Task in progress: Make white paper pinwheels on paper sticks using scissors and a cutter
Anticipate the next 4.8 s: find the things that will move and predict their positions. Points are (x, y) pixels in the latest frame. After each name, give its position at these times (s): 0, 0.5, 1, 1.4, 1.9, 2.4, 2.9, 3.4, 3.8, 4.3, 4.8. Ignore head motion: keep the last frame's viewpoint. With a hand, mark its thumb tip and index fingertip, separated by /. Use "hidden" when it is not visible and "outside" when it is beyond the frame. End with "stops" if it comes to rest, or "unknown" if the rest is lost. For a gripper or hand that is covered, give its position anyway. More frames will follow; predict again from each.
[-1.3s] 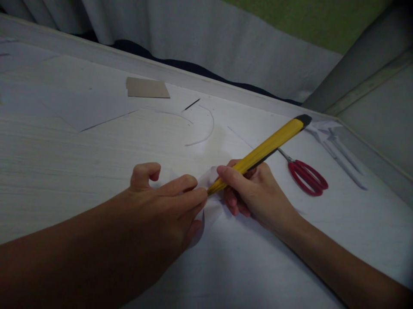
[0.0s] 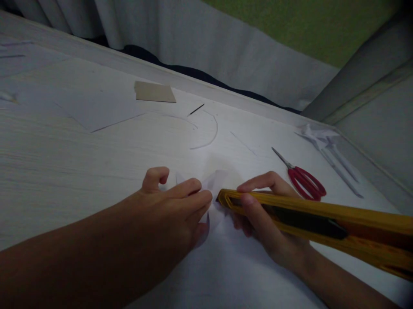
yellow utility cutter: (310, 221) (303, 224) (296, 226) (293, 241) (280, 251) (268, 259) (295, 237) (294, 239) (291, 249) (295, 235) (298, 240)
left hand: (205, 218)/(205, 216) (204, 214)/(206, 216) (205, 214)/(206, 214) (203, 217)/(202, 221) (201, 220)/(196, 222) (202, 224)/(197, 223) (205, 212)/(204, 214) (205, 213)/(204, 215) (202, 214)/(197, 224) (204, 213)/(204, 215) (203, 211)/(204, 215)

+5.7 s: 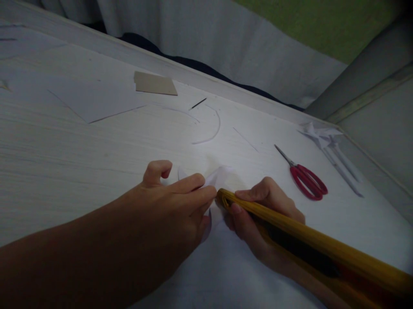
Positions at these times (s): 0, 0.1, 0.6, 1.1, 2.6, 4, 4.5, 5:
yellow utility cutter: (307, 247) (308, 243) (308, 246) (294, 263) (303, 191) hidden (307, 199) (305, 194)
left hand: (207, 208)/(205, 214) (206, 209)/(203, 216) (203, 210)/(199, 219) (200, 212)/(200, 219) (206, 210)/(208, 210) (206, 202)/(210, 204) unknown
right hand: (235, 212)/(243, 211) (233, 213)/(246, 210) (230, 213)/(240, 210) (229, 216)/(239, 223) (241, 183)/(246, 184) unknown

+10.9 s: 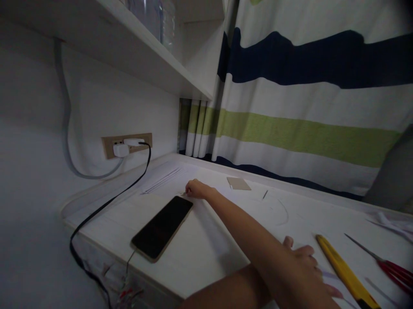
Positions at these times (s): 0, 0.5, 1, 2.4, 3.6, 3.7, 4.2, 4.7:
white paper pinwheel head: hidden hidden hidden (345, 275) (324, 266) (326, 266) (333, 265) (334, 244)
small white pin: hidden (191, 183) (211, 183) hidden (319, 251) (322, 252) (325, 251) hidden

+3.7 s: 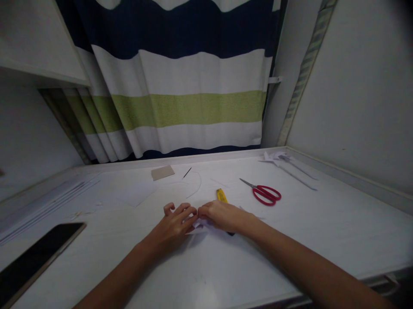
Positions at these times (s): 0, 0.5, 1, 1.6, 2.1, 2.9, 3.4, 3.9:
white paper pinwheel head: (199, 222) (202, 219) (197, 203) (191, 204) (188, 205) (194, 201) (206, 189) (211, 185)
small white pin: (197, 212) (199, 210) hidden hidden (192, 203) (200, 198) (210, 183) (215, 180)
left hand: (192, 224)/(200, 219) (193, 217)/(197, 213) (189, 209)/(192, 208) (187, 208)/(190, 208) (186, 207)/(188, 208) (180, 210)/(182, 201) (63, 199)/(70, 199) (44, 208)/(49, 211)
right hand: (206, 219)/(202, 224) (206, 214)/(201, 217) (200, 205)/(199, 204) (194, 204)/(194, 205) (196, 205)/(194, 204) (203, 200)/(201, 198) (212, 186)/(214, 184) (214, 184)/(219, 181)

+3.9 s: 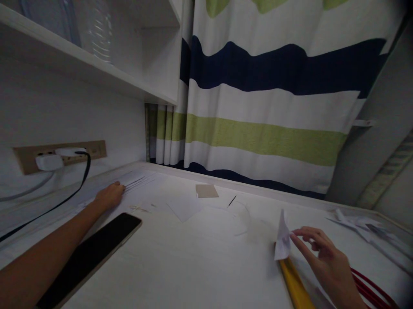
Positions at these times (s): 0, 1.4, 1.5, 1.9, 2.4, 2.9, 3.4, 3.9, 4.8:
white paper pinwheel head: (283, 237) (326, 217) (330, 216) (341, 217) (332, 219) (332, 219) (346, 224) (345, 226) (276, 178)
white rolled paper stick: (119, 191) (268, 220) (279, 228) (291, 235) (295, 238) (295, 241) (298, 248) (296, 249) (285, 255)
small white pin: (290, 233) hidden hidden hidden hidden hidden hidden hidden (277, 177)
left hand: (122, 191)/(124, 194) (261, 237)/(258, 240) (275, 247)/(273, 243) (289, 259)/(281, 248) (292, 262)/(287, 254) (292, 265)/(287, 255) (297, 273)/(293, 261) (290, 273)/(291, 259) (290, 247)/(289, 244)
right hand: (292, 240)/(294, 236) (336, 229)/(329, 226) (343, 230)/(334, 225) (359, 228)/(350, 225) (350, 230)/(342, 228) (347, 230)/(341, 229) (349, 233)/(351, 237) (346, 234)/(342, 234) (300, 262)/(286, 265)

